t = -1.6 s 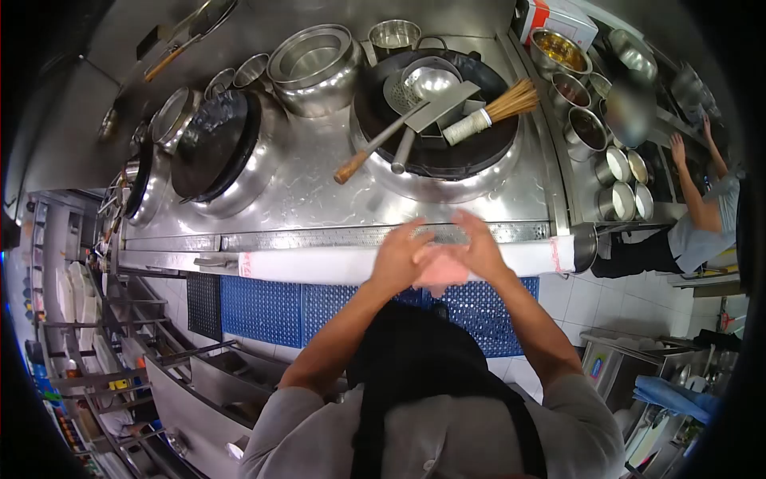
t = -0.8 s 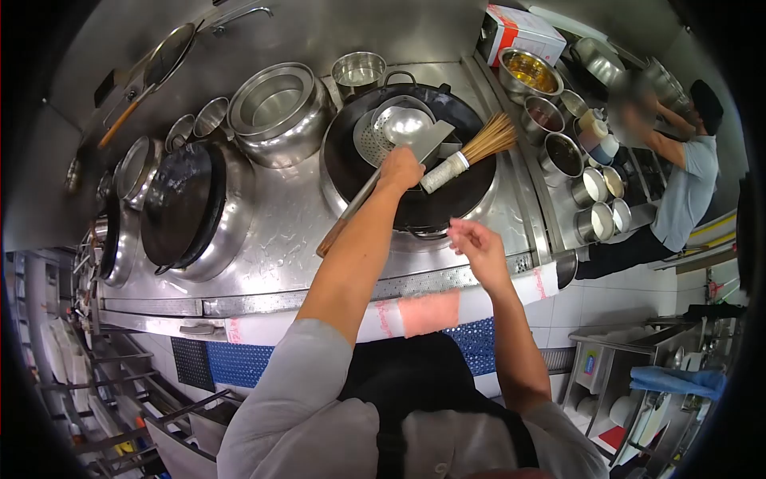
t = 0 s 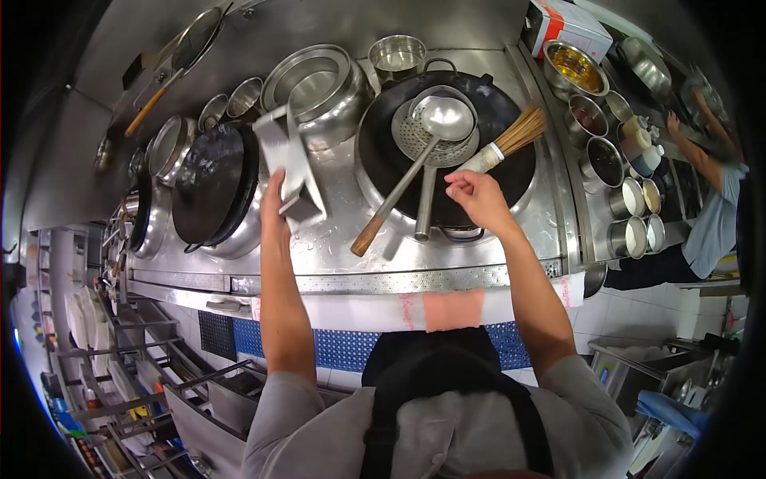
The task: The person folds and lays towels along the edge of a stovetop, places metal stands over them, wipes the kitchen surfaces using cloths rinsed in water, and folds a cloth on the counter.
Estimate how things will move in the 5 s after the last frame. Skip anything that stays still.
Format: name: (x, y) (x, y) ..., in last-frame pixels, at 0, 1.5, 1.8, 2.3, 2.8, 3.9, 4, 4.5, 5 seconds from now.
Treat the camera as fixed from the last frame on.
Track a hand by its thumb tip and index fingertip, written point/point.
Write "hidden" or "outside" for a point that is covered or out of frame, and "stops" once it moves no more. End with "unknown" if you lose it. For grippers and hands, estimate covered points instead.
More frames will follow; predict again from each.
metal stand with two wedges: (288, 165) (314, 236) (314, 236) (314, 236) (268, 251) (280, 254) stops
ladle with wooden handle: (410, 175) (334, 184) (234, 255) (319, 207) (349, 96) (346, 162) (354, 169) (435, 168) (423, 128)
metal ring stand: (440, 114) (390, 110) (272, 201) (185, 254) (185, 254) (268, 207) (289, 194) (304, 189) (304, 189)
perforated metal skimmer: (433, 139) (433, 139) (433, 139) (433, 139) (433, 139) (433, 139) (433, 139) (428, 138) (383, 119)
left hand: (282, 171)/(289, 168) (343, 288)/(346, 292) (282, 320)/(275, 312) (312, 281)/(302, 268) (264, 270)/(248, 259) (305, 220)/(308, 221) (322, 211)/(325, 212) (440, 229)/(418, 206) (356, 211)/(352, 210)
right hand: (451, 191)/(450, 181) (416, 140)/(417, 136) (309, 200)/(311, 194) (318, 257)/(322, 264) (345, 131)/(352, 124) (357, 192)/(350, 184) (370, 204)/(363, 192) (459, 218)/(451, 196) (452, 186)/(437, 158)

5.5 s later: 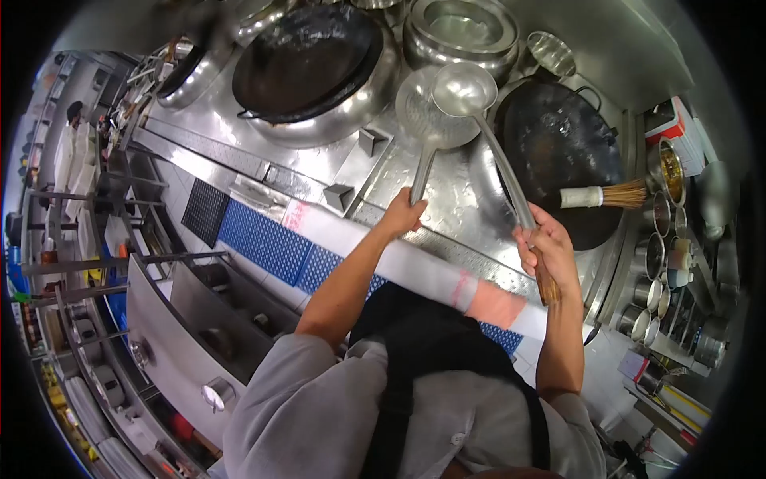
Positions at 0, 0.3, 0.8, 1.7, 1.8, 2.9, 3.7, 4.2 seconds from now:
metal stand with two wedges: (356, 169) (356, 169) (364, 159) (386, 166) (381, 158) stops
ladle with wooden handle: (504, 170) (480, 184) (483, 53) (493, 108) (534, 54) (625, 219) (596, 216) (590, 231)
bamboo wok brush: (603, 195) (603, 195) (603, 195) (603, 195) (603, 195) (603, 195) (565, 175) (556, 190)
left hand: (428, 199)/(422, 200) (432, 139)/(429, 152) (357, 185)/(341, 166) (397, 148)/(363, 128) (397, 173)/(362, 144) (519, 160)/(507, 140) (571, 215)/(554, 193) (383, 184)/(362, 176)
right hand: (526, 233)/(520, 202) (500, 252)/(501, 215) (485, 82)/(487, 81) (498, 170)/(505, 132) (529, 108)/(539, 79) (598, 289)/(617, 266) (587, 270)/(601, 244) (393, 260)/(394, 239)

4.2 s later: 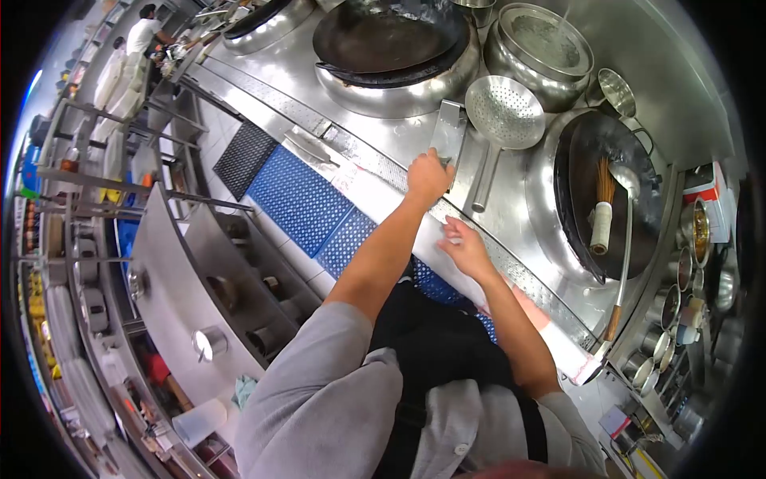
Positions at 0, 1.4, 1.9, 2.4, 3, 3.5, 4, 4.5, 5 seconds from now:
metal stand with two wedges: (446, 138) (562, 197) (570, 259) (538, 311) (523, 321) stops
left hand: (448, 166)/(429, 153) (534, 189)/(525, 168) (580, 282)/(596, 239) (509, 284)/(504, 282) (512, 316)/(503, 298) (514, 311)/(504, 289) (513, 305)/(504, 287) stops
right hand: (443, 241)/(448, 222) (584, 254)/(590, 238) (653, 293)/(663, 264) (575, 345)/(564, 336) (551, 349)/(545, 343) stops

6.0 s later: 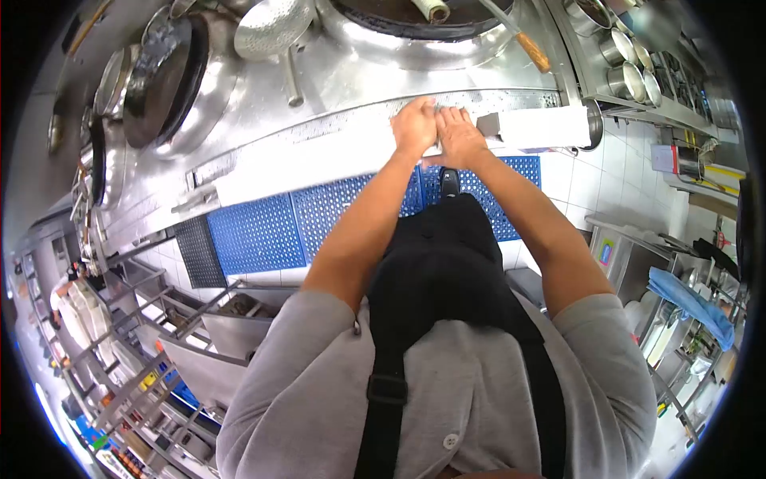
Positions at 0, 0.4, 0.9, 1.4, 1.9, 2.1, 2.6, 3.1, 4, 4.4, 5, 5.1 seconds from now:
pink towel: (442, 141) (442, 141) (442, 141) (442, 141) (450, 173) (442, 179) (440, 172) (438, 163) stops
metal stand with two wedges: (467, 127) (469, 127) (472, 128) (443, 137) stops
beige cloth: hidden hidden hidden hidden hidden (371, 415) (371, 415) (371, 415) (391, 341) (454, 145) (465, 184) (489, 132)
left hand: (428, 105)/(427, 101) (423, 108)/(429, 98) (424, 105)/(426, 104) (377, 202)/(379, 195) (447, 194)/(439, 190) (439, 216)/(422, 210) (441, 246)/(420, 242) (403, 417)/(397, 423) (409, 404)/(395, 403) (410, 361)/(397, 356) (433, 321)/(423, 314) (435, 320)/(426, 313)
right hand: (430, 162)/(437, 116) (428, 154)/(431, 117) (427, 158)/(430, 117) (487, 188)/(488, 176) (462, 190)/(470, 191) (485, 208)/(483, 187) (441, 160)/(436, 125) (458, 232)/(434, 224) (387, 329)/(379, 329) (429, 130)/(420, 118) (465, 159)/(460, 156) (496, 123)/(488, 122)

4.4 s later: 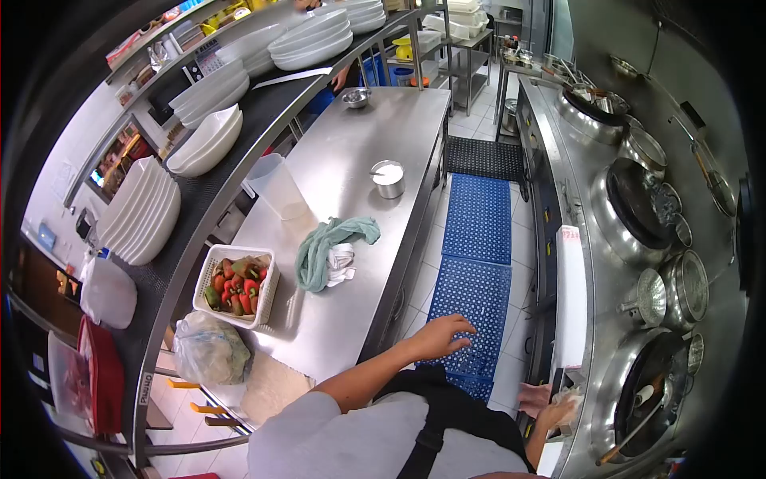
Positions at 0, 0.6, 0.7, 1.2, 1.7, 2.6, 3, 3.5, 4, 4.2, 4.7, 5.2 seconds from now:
ladle with wooden handle: (640, 425) (640, 425) (640, 425) (640, 425) (640, 425) (693, 360) (702, 320) (703, 377) (712, 360) (710, 329) (707, 345) (665, 410)
beige cloth: (566, 405) (539, 410) (577, 425) (573, 430) (570, 405) stops
left hand: (470, 343)/(475, 333) (471, 369)/(477, 361) (462, 369)/(468, 363) (483, 353)/(488, 349) (476, 355)/(481, 351) (447, 343)/(445, 338) (499, 347)/(498, 341) (649, 390)/(657, 381) (635, 420)/(645, 407) (628, 421)/(626, 414) (636, 416)/(638, 412) (512, 324)/(514, 317)
right hand: (578, 389)/(582, 386) (557, 411)/(556, 408) (579, 430)/(577, 427) (563, 424)/(563, 423) (551, 396)/(571, 397) (670, 384)/(672, 382) (692, 331)/(690, 332) (685, 408)/(684, 403) (683, 394)/(690, 387) (690, 348)/(693, 346) (693, 377)/(693, 368) (627, 446)/(641, 439)

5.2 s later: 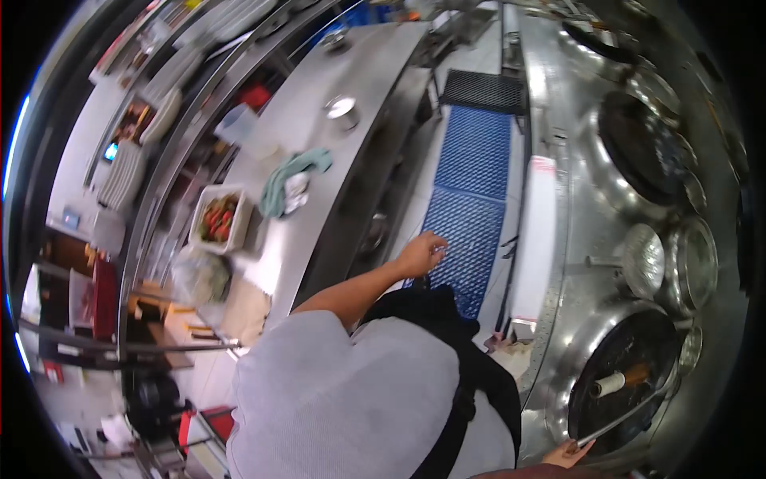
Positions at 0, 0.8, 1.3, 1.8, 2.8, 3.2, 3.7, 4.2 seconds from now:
ladle with wooden handle: (628, 414) hidden hidden (592, 274) hidden hidden hidden hidden
green cloth: (287, 177) (263, 168) (256, 157) (284, 140) hidden hidden hidden hidden
white cloth: (296, 192) (296, 192) (291, 197) (461, 110) (527, 31) (516, 3) (545, 19) (631, 16)
left hand: (441, 255)/(445, 248) (237, 174)/(233, 175) (245, 172)/(240, 173) (405, 121)/(417, 127) (447, 80)/(447, 83) (468, 34)/(471, 41) (541, 5)/(547, 10) outside/(628, 1)
right hand: (575, 441)/(594, 439) (392, 197)/(389, 187) (303, 200)/(300, 197) (461, 116)/(462, 102) (521, 33)/(525, 28) (514, 6)/(516, 5) (553, 33)/(561, 37) (641, 28)/(649, 35)

